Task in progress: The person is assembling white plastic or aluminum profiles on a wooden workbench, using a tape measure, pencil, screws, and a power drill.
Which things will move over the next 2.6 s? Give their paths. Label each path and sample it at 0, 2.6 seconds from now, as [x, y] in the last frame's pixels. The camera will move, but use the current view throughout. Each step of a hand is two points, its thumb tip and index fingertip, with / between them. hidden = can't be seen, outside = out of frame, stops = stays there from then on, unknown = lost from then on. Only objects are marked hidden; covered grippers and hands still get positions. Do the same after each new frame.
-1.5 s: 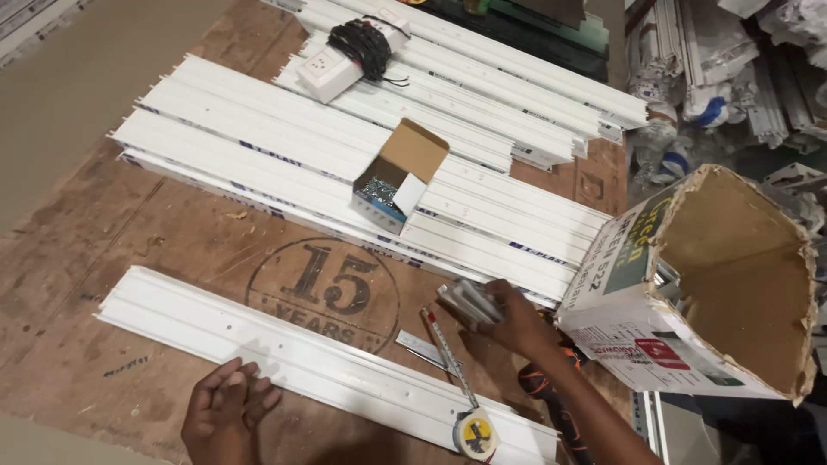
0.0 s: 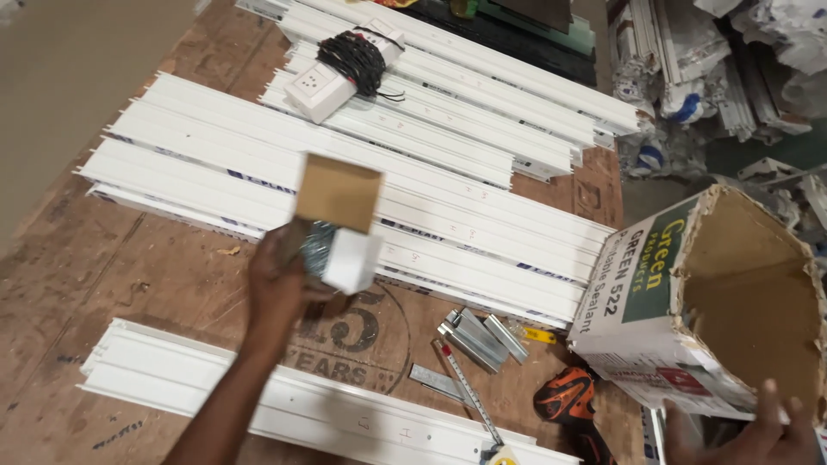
small open box of screws: [333, 235] [5, 423]
large torn cardboard carton: [704, 307] [588, 153]
right hand: [685, 410]/[769, 389] [687, 235]/[683, 237]

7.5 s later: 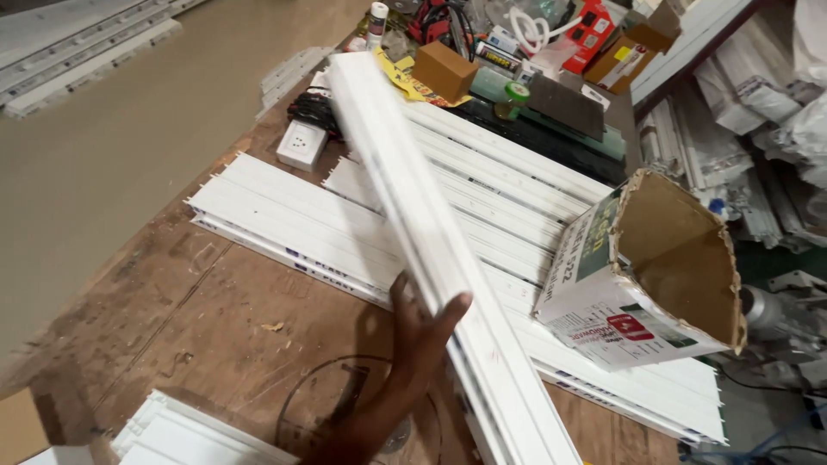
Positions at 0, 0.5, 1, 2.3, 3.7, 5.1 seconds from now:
long white plastic profile: [442, 265] [489, 255] [488, 278] [479, 427] stops
left hand: [463, 298]/[409, 274] [494, 250]/[460, 232] [486, 283]/[460, 242] outside outside outside

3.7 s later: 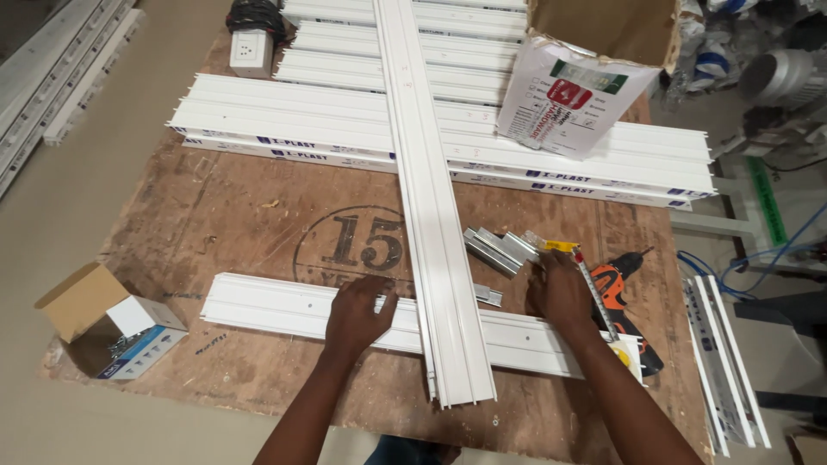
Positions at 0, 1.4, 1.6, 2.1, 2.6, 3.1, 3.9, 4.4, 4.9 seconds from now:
long white plastic profile: [424, 174] [424, 174] [424, 174] [424, 174] [424, 174] [424, 174] [424, 174] [424, 174] [419, 145]
short metal reinforcement channel: [523, 247] [523, 427] [539, 444] outside [523, 415] [516, 362] [528, 413] [477, 404] [478, 392]
clear plastic scrap: hidden [500, 431] [515, 441] outside [511, 422] [494, 386] hidden hidden hidden
left hand: [392, 293]/[388, 283] [390, 291]/[392, 280] [420, 375]/[422, 361] outside [497, 415]/[501, 406] [496, 362]/[495, 357] [412, 434]/[404, 430] [443, 319]/[444, 298] [500, 291]/[495, 289]
right hand: [535, 278]/[541, 256] outside/[531, 462] outside outside [510, 439]/[515, 430] [507, 387]/[531, 359] [531, 451]/[539, 429] [484, 438]/[488, 418] [485, 419]/[487, 400]

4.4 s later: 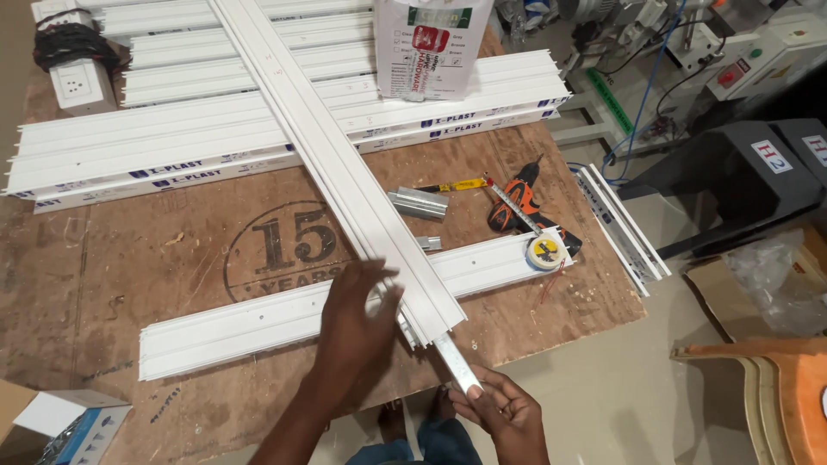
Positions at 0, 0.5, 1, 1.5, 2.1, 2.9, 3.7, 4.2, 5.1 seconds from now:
long white plastic profile: [320, 142] [324, 135] [329, 155] [333, 151] [331, 157] [332, 155] [334, 162] [350, 179] [346, 181]
yellow and white tape measure: [545, 251] [545, 251] [545, 251] [545, 251] [545, 251] [550, 261] [568, 392] outside outside
left hand: [400, 292]/[395, 274] [443, 252]/[439, 253] [454, 269]/[447, 271] stops
right hand: [472, 388]/[470, 371] [467, 371]/[463, 355] [462, 365]/[460, 349] [459, 354]/[458, 345] [455, 351]/[458, 344] [526, 269]/[561, 246] [581, 378]/[568, 347] outside/[564, 447] outside/[539, 452]

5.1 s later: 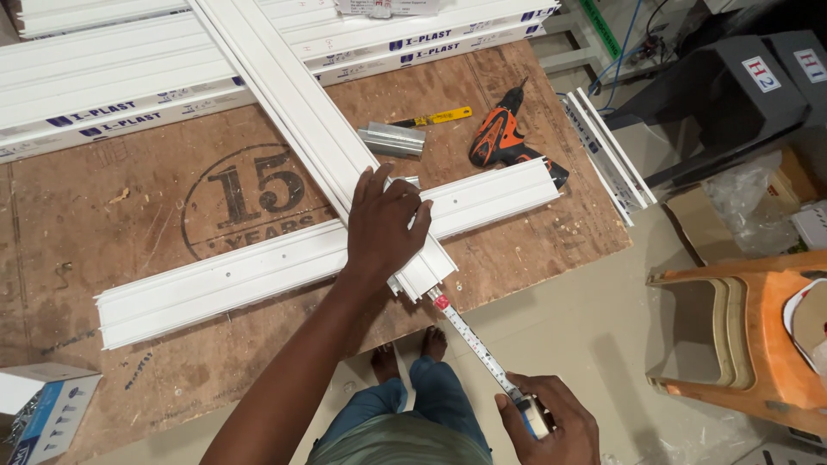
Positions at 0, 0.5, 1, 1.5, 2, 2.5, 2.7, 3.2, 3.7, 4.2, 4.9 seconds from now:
yellow and white tape measure: [531, 413] [525, 410] [521, 401] [520, 403] [527, 410] [500, 372] [487, 356] [464, 325] [457, 314] [457, 311] [468, 326]
right hand: [500, 395]/[510, 374] [491, 392]/[500, 369] [495, 387]/[496, 370] [498, 388]/[502, 370] [500, 393]/[502, 377] [475, 358]/[478, 342] [464, 343]/[468, 329] [441, 315]/[447, 300] [434, 304]/[442, 291] [435, 301]/[442, 291] [445, 316]/[453, 303]

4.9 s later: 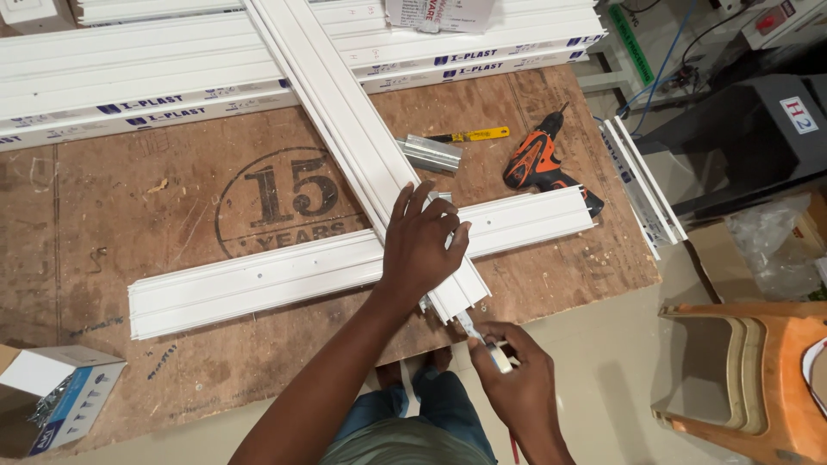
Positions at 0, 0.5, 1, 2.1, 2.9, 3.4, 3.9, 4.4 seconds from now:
long white plastic profile: [342, 116] [347, 116] [344, 122] [360, 117] stops
yellow and white tape measure: [499, 357] [540, 417] [564, 434] [505, 374] [502, 355] [494, 348] stops
small metal screw: hidden hidden hidden hidden hidden hidden [34, 379] [203, 344]
left hand: [464, 227]/[455, 228] [466, 227]/[456, 230] [449, 243]/[442, 236] [43, 365]/[28, 361] [53, 387]/[46, 380] [54, 393]/[48, 388] [29, 397]/[11, 386] [215, 351]/[208, 338]
right hand: [473, 342]/[481, 329] [511, 399]/[516, 386] [566, 414]/[562, 421] [500, 345]/[495, 331] [497, 327]/[490, 316] [487, 320]/[481, 310] stops

